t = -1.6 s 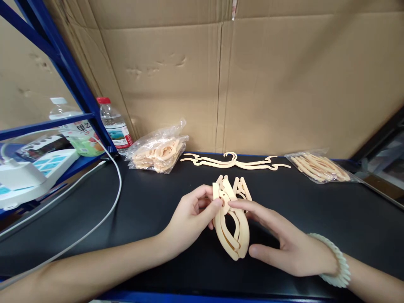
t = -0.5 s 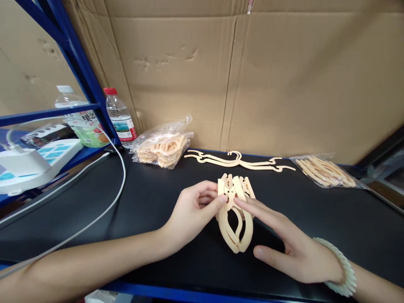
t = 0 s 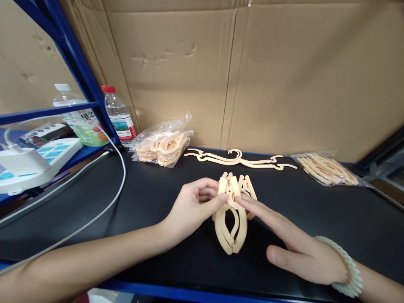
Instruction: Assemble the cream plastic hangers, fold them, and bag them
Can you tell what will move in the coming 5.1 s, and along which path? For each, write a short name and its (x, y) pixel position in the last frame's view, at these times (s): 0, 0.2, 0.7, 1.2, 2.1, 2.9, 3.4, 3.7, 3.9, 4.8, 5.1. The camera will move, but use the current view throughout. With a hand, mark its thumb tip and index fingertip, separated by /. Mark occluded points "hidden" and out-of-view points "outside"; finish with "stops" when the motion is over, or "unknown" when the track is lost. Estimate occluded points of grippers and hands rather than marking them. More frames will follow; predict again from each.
cream folding plastic hanger: (230, 214) (215, 196) (202, 192) (206, 188) (221, 179) stops
cream folding plastic hanger: hidden (225, 192) (225, 192) (225, 192) (239, 179) (243, 177) stops
cream folding plastic hanger: (247, 194) (247, 194) (247, 194) (248, 194) (260, 182) stops
cream folding plastic hanger: (240, 162) (240, 162) (240, 162) (240, 162) (240, 162) (240, 162) (240, 162) (240, 162) (240, 160) (252, 144) (249, 146)
left hand: (231, 195)/(226, 192) (216, 178)/(211, 176) (208, 181)/(208, 169) (191, 197)/(216, 196) (216, 199)/(228, 189) (207, 170)/(209, 163) (206, 168)/(208, 164) (205, 169)/(209, 166) (205, 169)/(209, 166) (202, 164)/(203, 164) (202, 162)/(201, 154)
right hand: (265, 256)/(244, 202) (272, 230)/(253, 185) (273, 196)/(255, 185) (252, 235)/(234, 202) (248, 224)/(235, 193) (276, 164)/(269, 164) (275, 168)/(268, 161) (274, 169)/(267, 162) (273, 169)/(267, 165) (283, 162)/(283, 163) (281, 164)/(281, 165)

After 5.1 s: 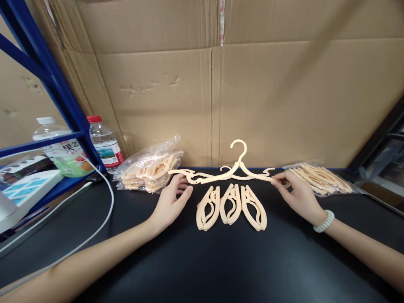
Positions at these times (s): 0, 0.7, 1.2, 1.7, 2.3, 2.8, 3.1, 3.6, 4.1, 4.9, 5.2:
cream folding plastic hanger: (239, 164) (226, 176) (227, 180) (230, 188) (227, 180) (237, 207) (235, 233) (235, 231) (239, 232) (235, 241) (234, 242)
left hand: (192, 187)/(191, 178) (200, 198)/(203, 185) (197, 195)/(202, 186) (199, 196)/(202, 190) (197, 192)/(199, 186) (202, 189)/(196, 195) (224, 212)/(219, 219) (230, 223)/(227, 223) (233, 229)/(233, 225) (227, 221)/(225, 223) (228, 224)/(223, 223)
right hand: (273, 180)/(273, 181) (266, 189)/(262, 186) (271, 188)/(261, 185) (286, 185)/(266, 180) (269, 192)/(262, 185) (285, 186)/(290, 189) (264, 247)/(246, 229) (262, 263)/(237, 230) (261, 263)/(238, 230) (266, 282)/(243, 236) (266, 289)/(239, 239)

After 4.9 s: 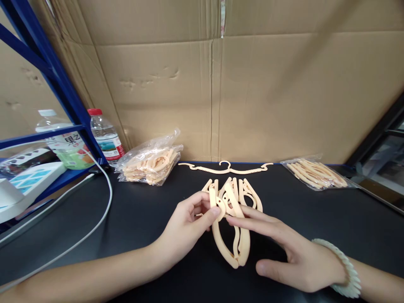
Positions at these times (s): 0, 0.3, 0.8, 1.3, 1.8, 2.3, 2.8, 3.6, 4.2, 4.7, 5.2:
cream folding plastic hanger: (207, 191) (207, 191) (207, 191) (207, 191) (207, 199) (211, 190) stops
cream folding plastic hanger: (251, 198) (251, 198) (251, 198) (251, 198) (248, 196) (249, 188) (249, 193) stops
cream folding plastic hanger: (230, 225) (229, 225) (207, 202) (186, 197) (187, 196) (193, 187) stops
cream folding plastic hanger: (227, 170) (227, 170) (227, 170) (227, 170) (227, 170) (227, 170) (227, 170) (229, 170) (239, 159) (252, 150) (227, 180)
left hand: (223, 208)/(221, 210) (224, 210)/(220, 211) (207, 186)/(204, 184) (191, 184)/(191, 179) (205, 222)/(213, 195) (218, 216)/(219, 191) (225, 245)/(238, 231) (222, 238)/(235, 238) (221, 237)/(233, 237) (193, 211)/(195, 190) (198, 215)/(201, 190)
right hand: (258, 262)/(237, 220) (258, 268)/(234, 223) (261, 247)/(240, 214) (257, 206)/(246, 199) (247, 240)/(230, 207) (244, 237)/(229, 203) (255, 186)/(246, 176) (256, 175)/(251, 173) (263, 170)/(262, 172) (279, 173)/(278, 173) (266, 196)/(263, 192)

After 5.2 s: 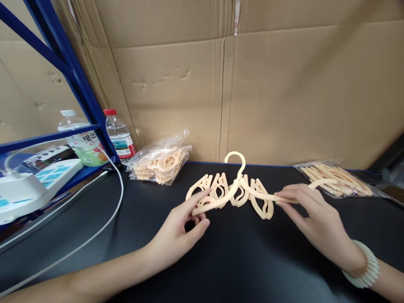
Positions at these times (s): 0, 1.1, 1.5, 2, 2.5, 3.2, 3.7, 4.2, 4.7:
cream folding plastic hanger: (239, 183) (240, 195) (247, 215) (235, 241) (238, 236) (233, 237) (236, 242) (282, 187) (284, 202)
left hand: (208, 217)/(211, 191) (204, 205)/(206, 202) (210, 209)/(203, 211) (222, 225)/(212, 233) (225, 231)/(229, 220) (223, 221)/(221, 228) (228, 230)/(230, 230) (212, 222)/(219, 204) (207, 223)/(222, 213)
right hand: (281, 202)/(278, 197) (281, 202)/(276, 185) (290, 192)/(290, 183) (271, 251)/(258, 241) (273, 294)/(243, 237) outside/(242, 237) outside/(240, 241) (292, 194)/(277, 186) (286, 208)/(277, 194)

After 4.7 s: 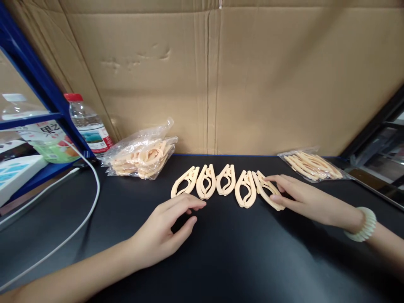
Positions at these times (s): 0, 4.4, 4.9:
cream folding plastic hanger: (268, 190) (257, 173) (257, 173)
left hand: (192, 216)/(207, 206) (209, 217)/(220, 193) (208, 217)/(221, 193)

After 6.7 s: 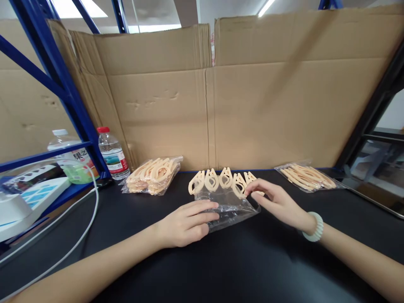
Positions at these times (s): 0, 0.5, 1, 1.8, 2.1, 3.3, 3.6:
cream folding plastic hanger: (252, 180) (252, 180) (252, 180) (252, 180) (257, 185) (265, 186) (243, 215)
empty clear plastic bag: (227, 208) (225, 216) (224, 216) (231, 216) stops
left hand: (208, 226)/(215, 225) (208, 228)/(220, 220) (210, 211)/(216, 209) (216, 231)/(225, 229) stops
right hand: (252, 193)/(248, 194) (244, 234)/(239, 230) (242, 232)/(239, 237) (270, 182)/(250, 176) (272, 185)/(250, 179) (279, 176)/(275, 173) (270, 204)/(264, 200)

